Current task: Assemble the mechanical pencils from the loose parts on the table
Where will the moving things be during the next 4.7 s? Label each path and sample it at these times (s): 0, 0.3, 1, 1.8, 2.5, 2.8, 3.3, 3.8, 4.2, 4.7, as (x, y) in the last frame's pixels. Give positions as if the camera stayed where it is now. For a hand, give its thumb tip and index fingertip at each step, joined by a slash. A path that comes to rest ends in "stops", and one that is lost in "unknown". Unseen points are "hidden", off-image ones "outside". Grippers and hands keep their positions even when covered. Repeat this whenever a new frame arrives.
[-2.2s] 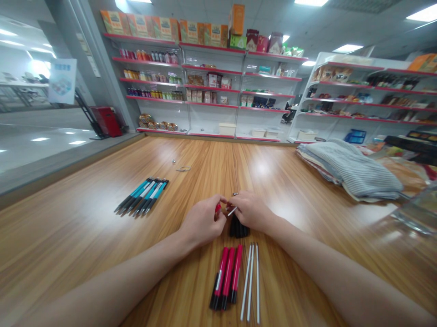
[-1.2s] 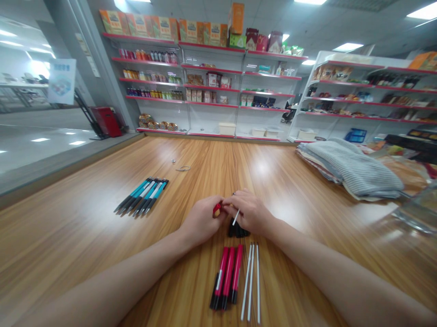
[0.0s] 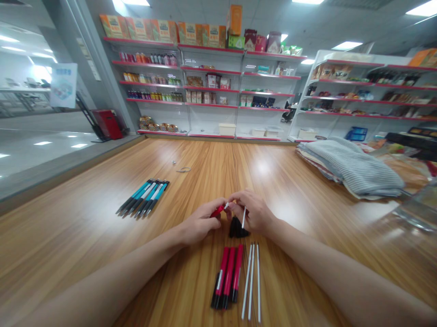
white pen refill: (244, 217) (242, 218) (233, 202) (232, 189) (231, 199) (230, 203) stops
left hand: (219, 226)/(227, 218) (223, 216)/(228, 213) (224, 208)/(224, 211) (220, 197)/(220, 207) (226, 210)/(224, 212) (225, 209)/(221, 212) (225, 210)/(222, 212) (220, 206)/(217, 212) (222, 206)/(219, 212) (223, 208)/(221, 215)
right hand: (232, 207)/(230, 203) (230, 208)/(228, 204) (235, 201)/(231, 200) (238, 198)/(235, 194) (234, 203)/(231, 199) (240, 198)/(235, 194) (235, 204)/(231, 193) (237, 208)/(233, 202) (235, 208)/(231, 205) (232, 212)/(231, 210)

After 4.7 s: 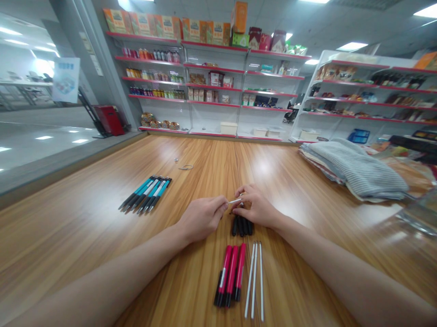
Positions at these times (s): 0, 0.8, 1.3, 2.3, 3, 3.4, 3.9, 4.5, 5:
white pen refill: (233, 202) (229, 200) (229, 203) (217, 184) (221, 191) (222, 193) (225, 197) (223, 197) (224, 192)
black pen grip: (234, 226) (234, 226) (234, 226) (234, 226) (234, 226) (234, 226) (234, 226) (232, 227) (231, 215)
small metal spring: hidden hidden (234, 202) (221, 181) (227, 188) (229, 190) (231, 194) (230, 194) (228, 189)
left hand: (226, 206)/(224, 214) (222, 204)/(219, 210) (225, 207)/(220, 212) (213, 191)/(214, 200) (224, 200)/(219, 194) (224, 200)/(220, 200) (223, 204)/(221, 204) (222, 202)/(221, 196) (222, 196)/(219, 203)
right hand: (235, 211)/(233, 209) (244, 196)/(242, 198) (239, 201)/(236, 204) (245, 191)/(244, 195) (243, 192)/(242, 197) (242, 193)/(241, 199) (240, 217)/(234, 215) (239, 228)/(229, 227) (236, 216)/(232, 214)

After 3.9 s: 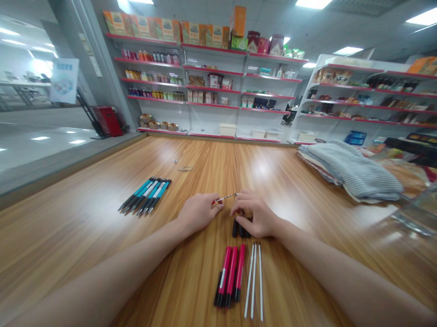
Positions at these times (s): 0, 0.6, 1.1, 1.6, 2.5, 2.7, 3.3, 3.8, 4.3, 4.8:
red pen barrel: (215, 203) (211, 203) hidden hidden hidden hidden (215, 203) (216, 207) (217, 211) (218, 215)
black pen grip: (235, 228) (231, 228) (231, 216) (242, 190) (227, 208) (230, 208) (227, 201) (232, 205) (231, 210) (228, 212)
left hand: (223, 205)/(220, 205) (222, 203)/(221, 197) (222, 197)/(219, 204) (223, 203)/(219, 210) (228, 210)/(227, 209) (229, 213)/(229, 213) (223, 208)/(221, 206) (225, 213)/(226, 211) (224, 217)/(226, 214) (221, 220)/(225, 215)
right hand: (240, 218)/(234, 216) (238, 229)/(229, 228) (236, 217)/(232, 215) (248, 188)/(247, 184) (231, 206)/(231, 203) (233, 209)/(232, 205) (234, 205)/(232, 204) (238, 210)/(232, 203) (238, 213)/(233, 208) (235, 213)/(232, 212)

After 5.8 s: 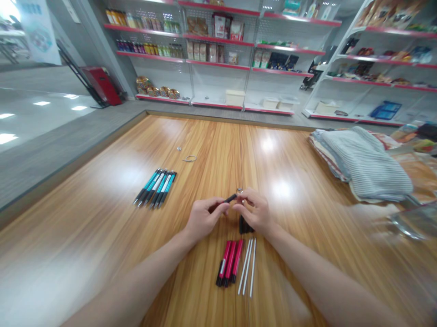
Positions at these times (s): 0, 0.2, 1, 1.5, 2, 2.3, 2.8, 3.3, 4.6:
red pen barrel: (220, 204) (228, 213) (230, 214) (231, 214) (230, 212) (228, 209) (217, 200) (217, 203) (216, 197)
black pen grip: (231, 198) (237, 207) (238, 207) (238, 206) (240, 207) (240, 206) (223, 192) (228, 194) (226, 194)
left hand: (226, 210)/(228, 213) (231, 215)/(236, 218) (234, 218)/(232, 220) (233, 217)/(230, 221) (233, 216)/(230, 225) (231, 215)/(231, 219) (225, 204)/(219, 205) (229, 203)/(225, 208) (222, 198)/(226, 194)
right hand: (235, 209)/(234, 203) (236, 210)/(231, 205) (235, 211)/(237, 210) (236, 211)/(234, 209) (235, 212)/(233, 211) (233, 212)/(233, 209) (238, 202)/(235, 200) (232, 207)/(227, 201) (240, 199)/(238, 195)

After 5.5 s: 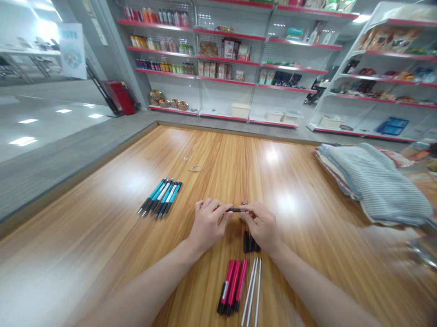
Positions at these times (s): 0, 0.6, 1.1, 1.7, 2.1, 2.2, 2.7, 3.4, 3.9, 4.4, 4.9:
left hand: (230, 213)/(232, 207) (229, 214)/(234, 210) (228, 214)/(232, 213) (228, 214)/(232, 214) (230, 216)/(235, 213) (230, 216)/(235, 215) (231, 219)/(234, 221) (217, 199)/(222, 202) (219, 202)/(225, 204) (227, 209)/(232, 213) (210, 195)/(222, 202)
right hand: (244, 213)/(241, 209) (244, 212)/(242, 213) (243, 214)/(242, 216) (245, 215)/(242, 217) (244, 216)/(241, 219) (243, 217)/(241, 221) (243, 218)/(242, 224) (247, 216)/(247, 218) (243, 217)/(246, 221) stops

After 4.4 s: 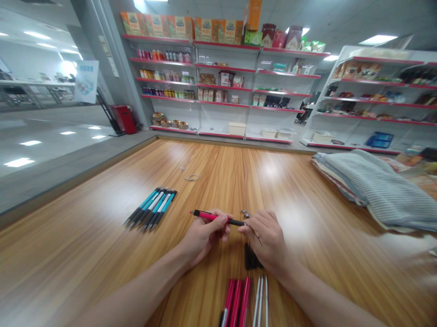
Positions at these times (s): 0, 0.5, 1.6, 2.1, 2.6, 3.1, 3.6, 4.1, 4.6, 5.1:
red pen barrel: (210, 216) (219, 213) (219, 210) (219, 209) (220, 211) (221, 212) (220, 211) (214, 214) (219, 225) (217, 225)
black pen grip: (235, 223) (238, 219) (238, 218) (237, 219) (238, 221) (237, 220) (236, 220) (224, 234) (220, 253) (216, 252)
silver cone tip: hidden hidden hidden hidden hidden hidden hidden (230, 246) (221, 271) (215, 270)
left hand: (225, 216)/(230, 221) (207, 201)/(220, 208) (213, 204)/(216, 207) (212, 205)/(215, 205) (212, 205)/(212, 206) (214, 205)/(216, 209) (214, 205)/(217, 206) (214, 204)/(214, 199) (220, 210)/(223, 204) (219, 210)/(222, 204)
right hand: (241, 228)/(249, 235) (242, 224)/(248, 232) (246, 223)/(250, 234) (247, 222)/(252, 237) (248, 224)/(255, 241) (246, 225)/(254, 239) (244, 225)/(252, 238) (248, 228)/(255, 245) (248, 224)/(251, 241) (248, 223)/(250, 240)

